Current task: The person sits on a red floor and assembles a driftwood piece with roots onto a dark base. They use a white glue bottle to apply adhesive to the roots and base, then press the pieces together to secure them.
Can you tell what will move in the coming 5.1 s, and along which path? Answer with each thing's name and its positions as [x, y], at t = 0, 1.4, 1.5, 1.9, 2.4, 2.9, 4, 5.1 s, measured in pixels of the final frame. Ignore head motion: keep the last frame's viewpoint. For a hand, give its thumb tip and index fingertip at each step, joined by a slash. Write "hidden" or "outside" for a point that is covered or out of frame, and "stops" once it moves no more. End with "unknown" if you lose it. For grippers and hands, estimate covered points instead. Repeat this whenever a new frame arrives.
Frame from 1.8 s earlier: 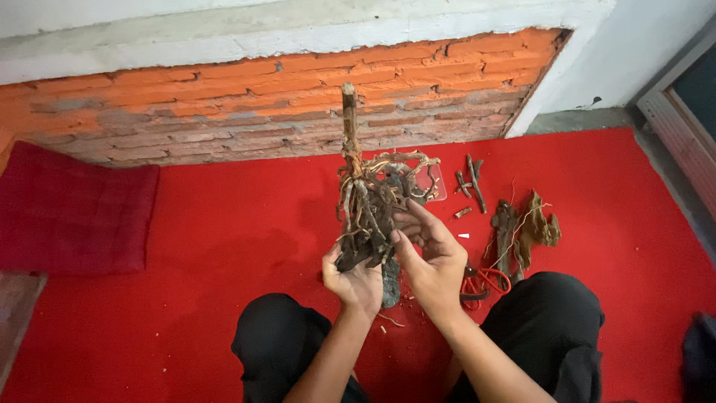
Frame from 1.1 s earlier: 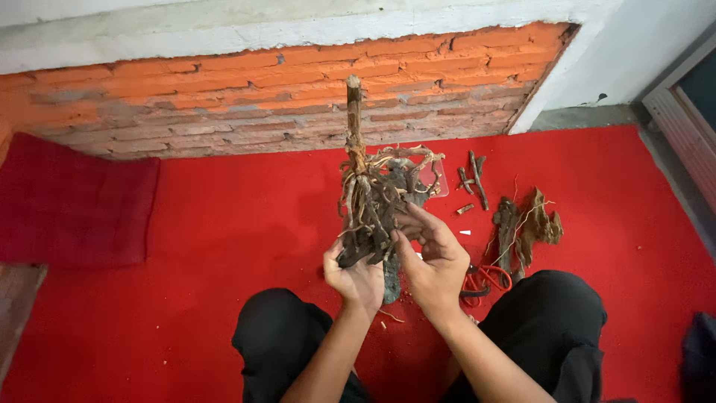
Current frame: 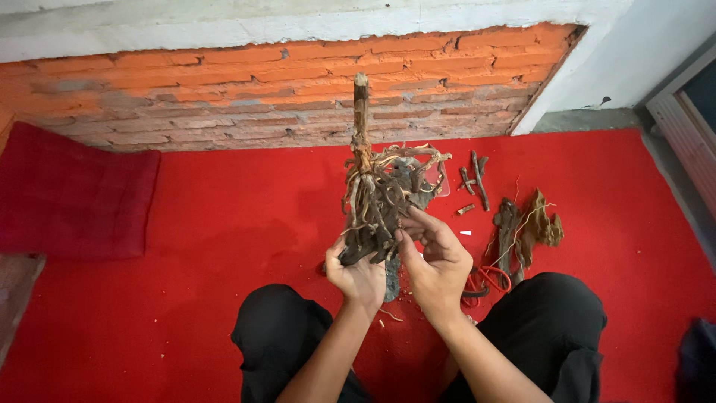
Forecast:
left hand: [341, 242]/[354, 225] [338, 239]/[356, 222] [339, 239]/[356, 221] [340, 242]/[355, 225] [335, 243]/[371, 224] [334, 246]/[359, 239] [337, 241]/[366, 229] [341, 242]/[362, 228]
right hand: [397, 238]/[413, 213] [394, 244]/[406, 225] [396, 243]/[407, 225] [395, 244]/[406, 226] [376, 263]/[384, 247] [377, 268]/[376, 259] [389, 261]/[379, 254] [413, 244]/[404, 237]

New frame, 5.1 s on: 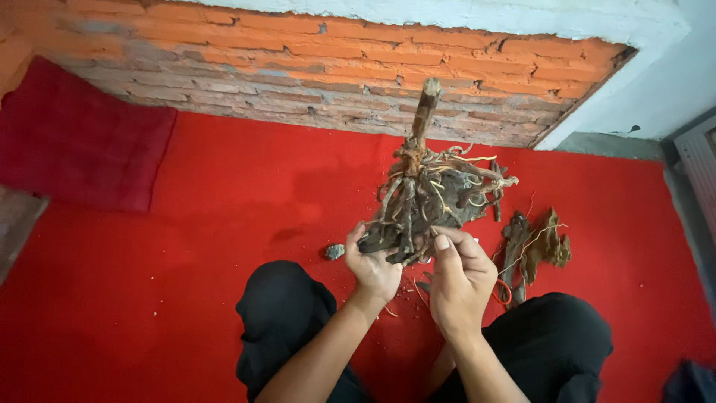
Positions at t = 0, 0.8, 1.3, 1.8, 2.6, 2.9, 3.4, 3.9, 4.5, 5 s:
driftwood root piece on a dark wood base: [420, 201] [420, 200] [421, 200] [422, 201] [418, 200] [414, 199] [375, 202] [372, 214] [381, 212] [388, 219]
small white glue bottle: [426, 257] [426, 257] [426, 257] [426, 257] [426, 257] [426, 257] [426, 257] [427, 250] [491, 184] [480, 174]
left hand: [361, 230]/[384, 219] [361, 229]/[386, 207] [361, 229]/[385, 207] [360, 229]/[380, 222] [360, 237]/[373, 222] [358, 237]/[365, 213] [327, 234]/[333, 215] [324, 248]/[330, 238] [332, 243]/[338, 223] [339, 244]/[348, 237]
right hand: [443, 244]/[433, 236] [443, 240]/[436, 227] [444, 240]/[433, 230] [443, 238]/[432, 236] [460, 239]/[448, 232] [462, 239]/[448, 230] [488, 191]/[489, 188] [419, 253]/[428, 243] [489, 192]/[495, 183] [474, 196]/[477, 173]

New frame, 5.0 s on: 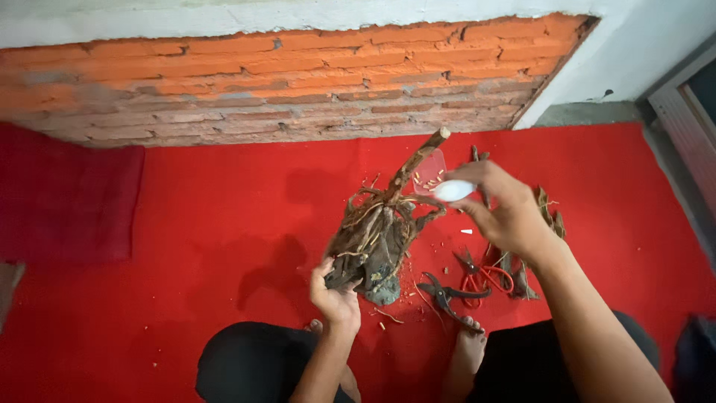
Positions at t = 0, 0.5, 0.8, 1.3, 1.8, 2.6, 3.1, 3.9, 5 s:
small white glue bottle: [453, 190] [430, 196] [429, 195] [428, 195] [427, 195] [430, 196] [430, 197] [479, 150] hidden
left hand: [326, 269]/[334, 259] [326, 270]/[329, 263] [326, 270]/[330, 263] [327, 269]/[334, 257] [328, 264]/[335, 256] [328, 264]/[334, 256] [329, 264]/[335, 254] [325, 266]/[331, 258] [321, 258]/[350, 247]
right hand: [452, 208]/[452, 184] [443, 196]/[427, 187] [443, 192]/[425, 186] [449, 183]/[423, 183] [438, 190]/[431, 191] [437, 208]/[431, 194] [437, 209]/[431, 196] [472, 173]/[475, 147] [429, 260]/[438, 241]

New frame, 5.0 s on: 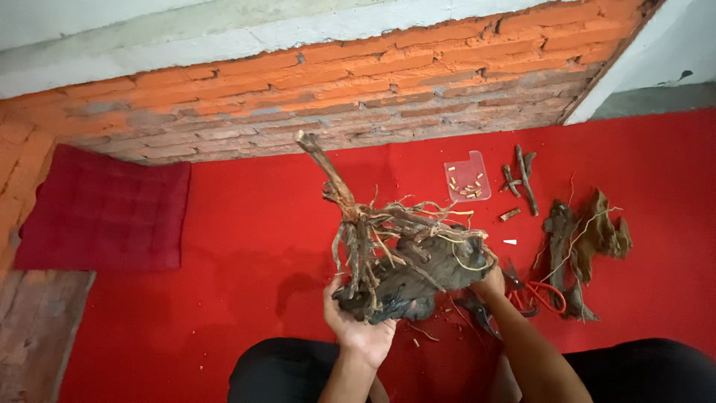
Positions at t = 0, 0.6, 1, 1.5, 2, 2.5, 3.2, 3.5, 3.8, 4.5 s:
driftwood root piece on a dark wood base: [397, 252] [397, 256] [395, 251] [393, 230] [399, 240] [412, 243] [417, 244] [422, 245] [423, 244] [431, 240]
left hand: [339, 283]/[370, 271] [338, 282]/[375, 269] [334, 284]/[369, 270] [331, 284]/[368, 266] [323, 268]/[374, 261] [342, 263]/[398, 256] [347, 272]/[409, 262] [352, 270]/[419, 264] [356, 268]/[426, 270] [360, 265]/[434, 269]
right hand: [464, 276]/[475, 254] [463, 273]/[477, 249] [463, 272]/[480, 245] [485, 224]/[492, 208] [484, 291]/[466, 254] [473, 301]/[472, 264] [468, 299]/[473, 254] [470, 297]/[482, 250] [475, 294]/[484, 245] [480, 282]/[477, 248]

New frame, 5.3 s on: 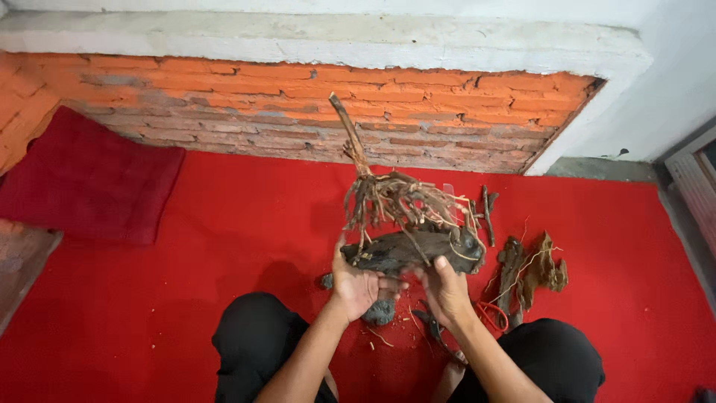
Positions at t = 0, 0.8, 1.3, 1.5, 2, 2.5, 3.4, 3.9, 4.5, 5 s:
driftwood root piece on a dark wood base: [403, 223] [413, 221] [421, 218] [420, 217] [419, 218] [420, 218] [420, 218] [421, 215] [416, 217] [415, 219]
left hand: [336, 241]/[400, 260] [365, 228]/[359, 216] [378, 218]/[371, 214] [374, 215]/[369, 211] [372, 214]/[368, 212] [372, 216]/[368, 214] [370, 215]/[369, 214] [359, 220]/[353, 200] [395, 221]/[385, 205] [388, 219]/[382, 205]
right hand: [429, 261]/[435, 242] [441, 253]/[440, 242] [444, 259]/[436, 244] [441, 260]/[435, 256] [440, 259]/[434, 250] [441, 258]/[441, 240] [441, 259]/[443, 240] [447, 251]/[445, 235] [441, 251]/[437, 245] [440, 251]/[435, 247]

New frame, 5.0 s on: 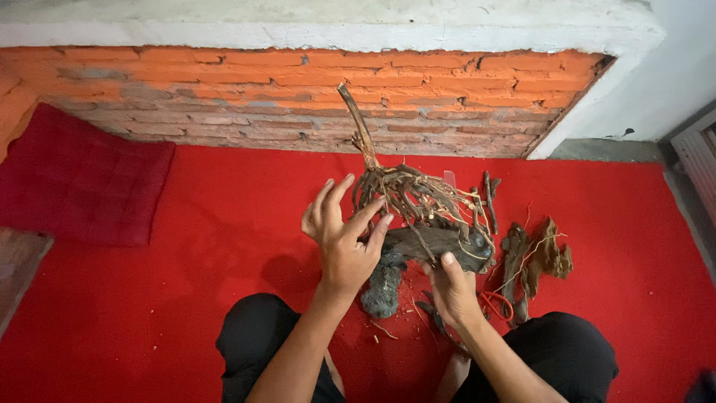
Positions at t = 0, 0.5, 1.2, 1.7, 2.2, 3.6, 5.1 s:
driftwood root piece on a dark wood base: [418, 217] [418, 218] [424, 210] [422, 204] [376, 211] [357, 233] [360, 245]
small white glue bottle: hidden hidden hidden hidden [441, 270] hidden [443, 230]
left hand: [390, 220]/[383, 207] [390, 219]/[383, 208] [377, 225]/[317, 197] [397, 228]/[382, 223] [344, 217]/[338, 223] [339, 254]/[305, 226] [351, 240]/[322, 236]
right hand: [445, 251]/[440, 246] [442, 253]/[439, 243] [445, 250]/[440, 241] [432, 250]/[433, 232] [372, 293]/[393, 259] [431, 272]/[436, 271] [444, 240]/[443, 224]

